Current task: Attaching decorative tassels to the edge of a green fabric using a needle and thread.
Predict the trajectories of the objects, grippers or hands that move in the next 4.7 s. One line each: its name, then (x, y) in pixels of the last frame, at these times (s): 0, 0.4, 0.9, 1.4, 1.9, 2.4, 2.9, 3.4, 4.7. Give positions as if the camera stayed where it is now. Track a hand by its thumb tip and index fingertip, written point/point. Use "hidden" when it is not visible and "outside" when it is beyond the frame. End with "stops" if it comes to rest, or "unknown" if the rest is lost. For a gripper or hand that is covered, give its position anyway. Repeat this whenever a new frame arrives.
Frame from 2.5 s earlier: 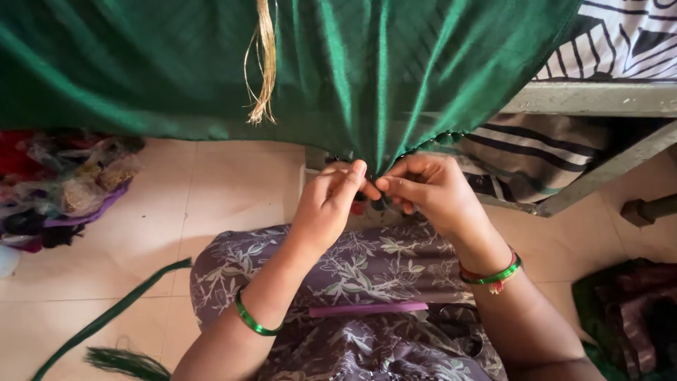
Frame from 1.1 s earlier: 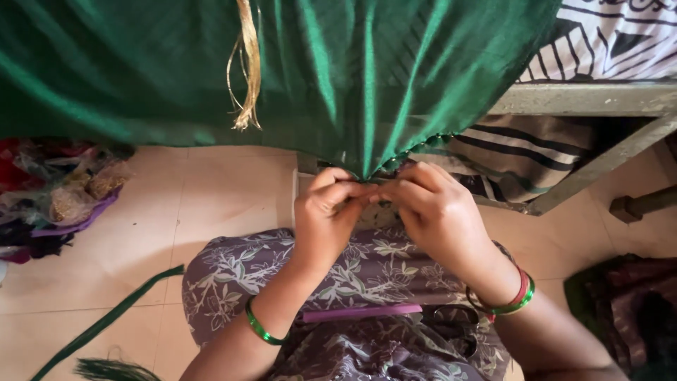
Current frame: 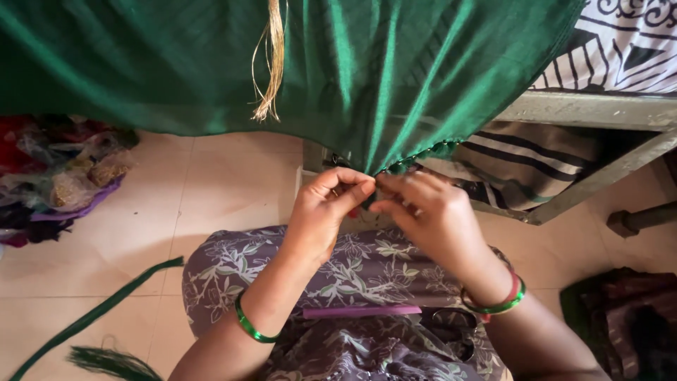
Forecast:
green fabric: (323, 69) (319, 71) (324, 73) (320, 75) (315, 77) (327, 74) (320, 72) (315, 71) (311, 77)
short green thread bundle with needle: (370, 196) (371, 200) (373, 206) (374, 211) (373, 193) (371, 198) (365, 197) hidden (363, 223)
left hand: (368, 188)/(368, 183) (373, 193)/(370, 189) (361, 189)/(359, 185) (366, 199)/(364, 196) (382, 208)/(378, 199) (361, 187)/(371, 169) (356, 176)/(352, 179) (368, 196)/(369, 193) (372, 203)/(369, 196)
right hand: (382, 208)/(385, 181) (391, 186)/(380, 178) (380, 196)/(368, 177) (385, 193)/(380, 186) (384, 199)/(380, 193) (391, 199)/(392, 192) (406, 198)/(380, 187) (387, 210)/(383, 200) (389, 194)/(388, 191)

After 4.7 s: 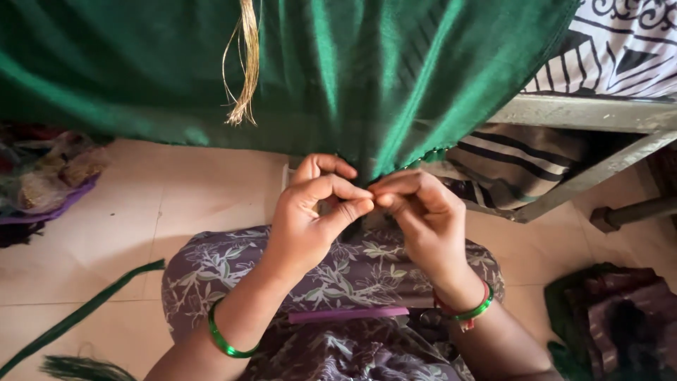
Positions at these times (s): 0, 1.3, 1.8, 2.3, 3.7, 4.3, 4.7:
green fabric: (307, 74) (336, 75) (370, 84) hidden (351, 77) (348, 80) (346, 72)
black-handled scissors: (428, 321) (428, 321) (428, 321) (428, 321) (491, 349) (462, 241) (484, 240)
short green thread bundle with needle: (358, 224) (370, 220) (370, 220) (370, 220) (398, 148) (397, 156) (390, 161)
right hand: (385, 196)/(383, 193) outside outside/(662, 1) (654, 186)/(676, 152) (502, 380)/(493, 367) (490, 293)/(478, 286) (510, 287)/(504, 276)

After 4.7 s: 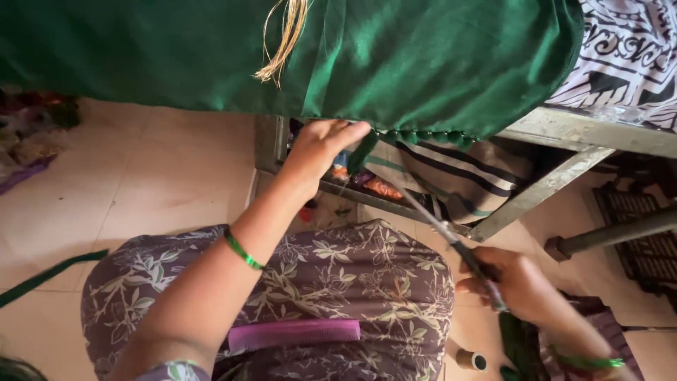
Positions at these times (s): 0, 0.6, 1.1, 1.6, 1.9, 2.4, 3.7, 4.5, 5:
green fabric: (323, 58) (328, 58) (328, 58) (328, 58) (328, 58) (328, 58) (325, 74) (320, 95) (313, 79)
black-handled scissors: (446, 233) (456, 190) (428, 170) (448, 258) (370, 315) (368, 322) stops
short green thread bundle with needle: (361, 155) (367, 174) (367, 177) (334, 174) (330, 186) hidden hidden (434, 299) hidden
left hand: (362, 127)/(362, 124) (375, 155)/(381, 161) (371, 160)/(379, 162) (336, 159)/(343, 157) (321, 162)/(332, 163) (341, 175)/(337, 156) (378, 158)/(379, 159) (363, 114)/(378, 121) (339, 123)/(348, 140)
right hand: (469, 282)/(464, 272) (466, 243)/(490, 213) (450, 227)/(470, 199) (452, 287)/(456, 268) (406, 327)/(390, 313) (372, 193)/(372, 187) (396, 177)/(386, 183) (454, 274)/(452, 266) (396, 253)/(397, 248)

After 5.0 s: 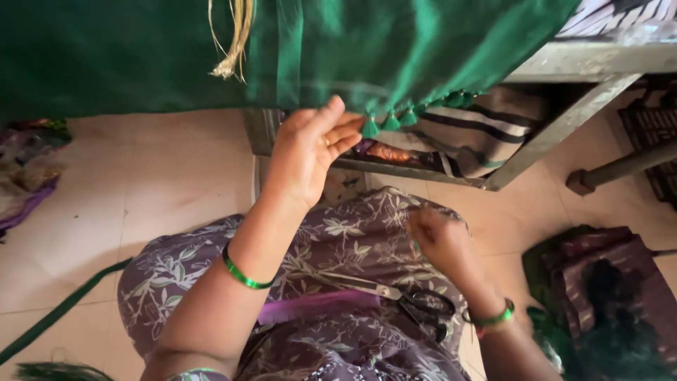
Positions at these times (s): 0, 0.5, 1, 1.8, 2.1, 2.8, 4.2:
green fabric: (296, 53) (299, 43) (293, 37) (285, 41) (288, 36) (293, 29) (289, 40)
short green thread bundle with needle: hidden hidden hidden (349, 188) (354, 189) (352, 186) (371, 179)
left hand: (332, 101)/(345, 117) (342, 142)/(337, 146) (345, 148)/(336, 155) (360, 132)/(365, 165) (371, 126)/(374, 137) (369, 119)/(379, 134) (372, 142)/(391, 162)
right hand: (411, 226)/(412, 220) (368, 156)/(364, 153) (374, 153)/(367, 150) (366, 161)/(358, 164) (375, 170)/(360, 164) (371, 168)/(360, 164) (422, 127)/(426, 128)

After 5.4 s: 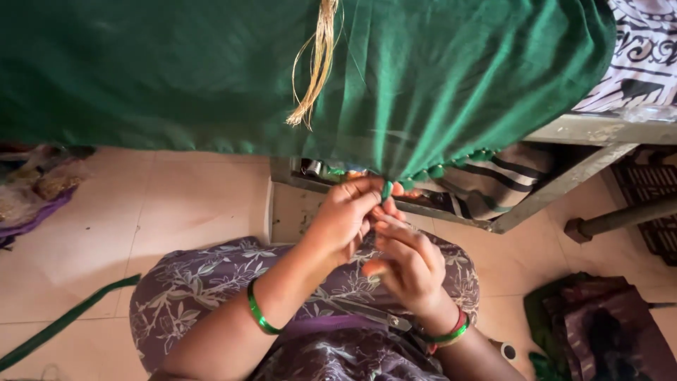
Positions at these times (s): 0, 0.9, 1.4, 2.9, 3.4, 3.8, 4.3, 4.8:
green fabric: (338, 83) (332, 78) (388, 139) (332, 58) (328, 51) (323, 46) (316, 42) (312, 45)
pink comb: (330, 324) (330, 324) (330, 324) (438, 209) (332, 298) stops
short green thread bundle with needle: (386, 192) (382, 179) (399, 190) (376, 170) (381, 160) (393, 160) (396, 160) (390, 164)
left hand: (384, 191)/(397, 193) (386, 185)/(383, 185) (401, 174)/(387, 183) (389, 150)/(391, 159) (381, 169)/(391, 181) (384, 158)/(385, 154) (389, 159)/(388, 165) (378, 164)/(374, 163)
right hand: (373, 255)/(392, 240) (397, 177)/(389, 167) (405, 198)/(392, 198) (433, 219)/(410, 200) (410, 151)/(395, 155) (400, 160)/(387, 169) (396, 144)/(406, 143) (345, 120)/(351, 114)

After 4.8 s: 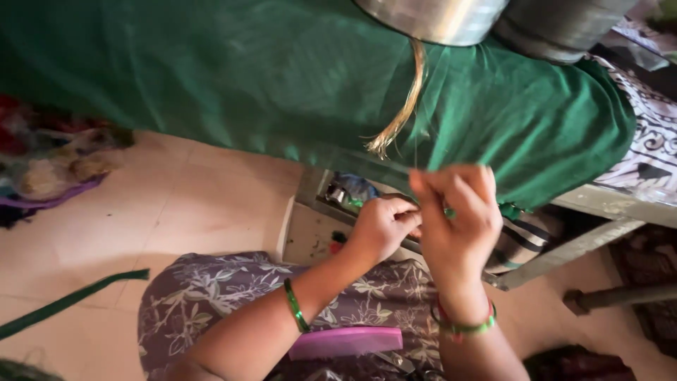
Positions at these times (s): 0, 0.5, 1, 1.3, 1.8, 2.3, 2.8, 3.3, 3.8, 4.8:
green fabric: (376, 101) (390, 111) (393, 123) (390, 120) (392, 115) (396, 115) (388, 101) (379, 104) (383, 110) (382, 110)
short green thread bundle with needle: (431, 219) (427, 223) (426, 230) (426, 235) (419, 218) (429, 219) (417, 219) (407, 210) (413, 215) (407, 217)
left hand: (419, 216)/(415, 215) (421, 212)/(428, 213) (427, 229)/(434, 233) (425, 221)/(432, 222) (416, 207)/(423, 209) (428, 214)/(422, 222) (417, 220)/(418, 218) (414, 211)/(412, 200) (407, 217)/(409, 213) (401, 223)/(401, 214)
right hand: (414, 180)/(422, 177) (546, 285)/(551, 282) (439, 260)/(434, 228) (435, 277)/(440, 239) (449, 269)/(437, 255) (465, 267)/(463, 239) (428, 206)/(422, 204) (422, 186)/(415, 177) (454, 238)/(440, 232) (436, 234)/(419, 222)

